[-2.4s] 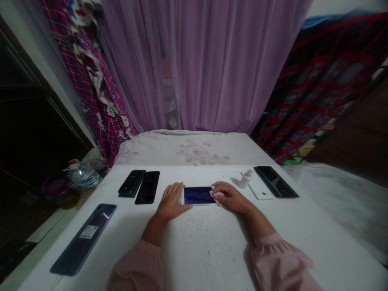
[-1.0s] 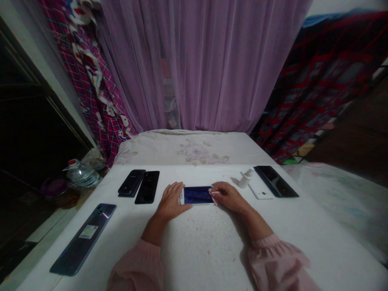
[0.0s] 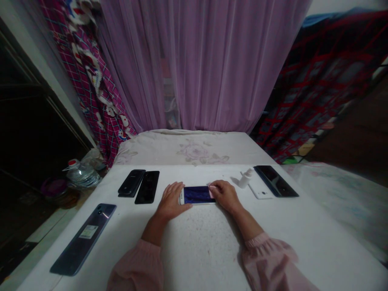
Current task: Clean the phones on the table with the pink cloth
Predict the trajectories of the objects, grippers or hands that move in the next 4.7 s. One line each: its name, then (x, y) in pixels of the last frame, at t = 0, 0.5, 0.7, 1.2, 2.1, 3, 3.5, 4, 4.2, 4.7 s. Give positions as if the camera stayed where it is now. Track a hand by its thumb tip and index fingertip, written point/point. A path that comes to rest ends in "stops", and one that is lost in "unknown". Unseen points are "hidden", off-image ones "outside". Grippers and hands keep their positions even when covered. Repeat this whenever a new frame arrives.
small pink cloth: (212, 192) (212, 198) (213, 204) (209, 192) (212, 200) (209, 191) (212, 202) (208, 191) (208, 191) (213, 205)
right hand: (211, 187)/(209, 187) (211, 196)/(211, 200) (212, 202)/(211, 205) (208, 189)/(206, 189) (211, 200)/(211, 200) (208, 187)/(206, 187) (210, 199)/(209, 199) (207, 187)/(205, 187) (207, 187)/(205, 187) (211, 203)/(211, 204)

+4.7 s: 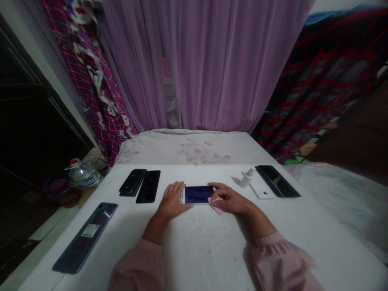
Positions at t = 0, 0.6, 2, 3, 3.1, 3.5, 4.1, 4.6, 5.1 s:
small pink cloth: (215, 205) (210, 194) (210, 193) (215, 204) (214, 203) (209, 191) (211, 200) (209, 194) (208, 192)
right hand: (212, 203)/(212, 204) (210, 191)/(208, 192) (209, 190)/(207, 191) (212, 202)/(212, 203) (211, 199)/(211, 200) (208, 187)/(206, 187) (210, 197)/(210, 198) (208, 192)/(207, 193) (208, 187)/(206, 188)

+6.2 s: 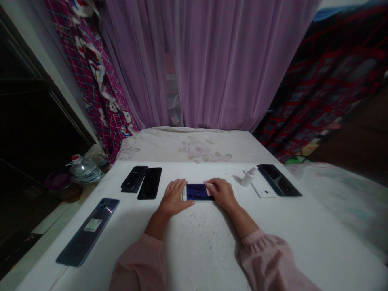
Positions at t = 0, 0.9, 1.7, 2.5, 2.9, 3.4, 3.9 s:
small pink cloth: (208, 188) (207, 189) (206, 196) (205, 197) (205, 191) (206, 189) (217, 189)
right hand: (208, 184)/(206, 185) (207, 184)/(205, 184) (206, 192)/(205, 192) (206, 194)/(204, 195) (205, 188)/(203, 188) (207, 185)/(205, 185) (217, 184)/(215, 185)

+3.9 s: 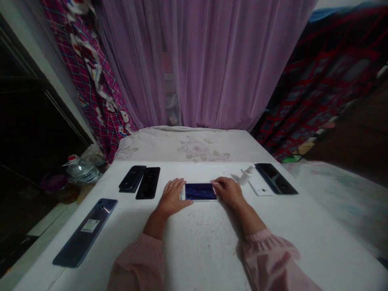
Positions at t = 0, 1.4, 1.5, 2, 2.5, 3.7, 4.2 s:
small pink cloth: (215, 188) (199, 190) (199, 190) (198, 190) (197, 196) (192, 193) (191, 193)
right hand: (215, 183)/(213, 184) (199, 186)/(196, 187) (197, 185)/(196, 186) (197, 186)/(195, 187) (197, 193)/(195, 194) (191, 191)/(189, 191) (191, 190)/(189, 190)

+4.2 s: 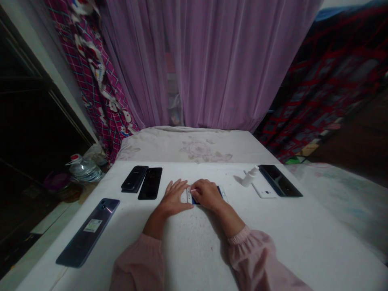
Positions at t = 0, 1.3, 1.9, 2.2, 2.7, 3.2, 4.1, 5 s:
right hand: (193, 191)/(191, 191) (193, 197)/(190, 197) (191, 198)/(188, 198) (191, 191)/(188, 191) (192, 200)/(187, 200) (190, 192)/(188, 192) (193, 186)/(191, 186) (198, 187)/(196, 186)

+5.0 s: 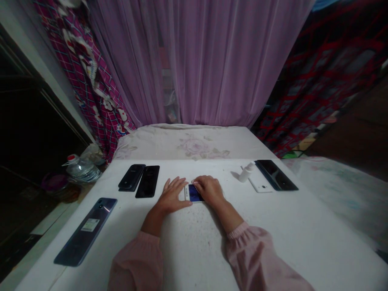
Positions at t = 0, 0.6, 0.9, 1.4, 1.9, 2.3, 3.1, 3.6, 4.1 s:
small pink cloth: (195, 185) (200, 192) (200, 186) (212, 191) (214, 189) (215, 186) (217, 186) (225, 198) (216, 184)
right hand: (195, 183)/(194, 183) (202, 191)/(199, 192) (201, 184)/(198, 184) (209, 189)/(208, 191) unknown

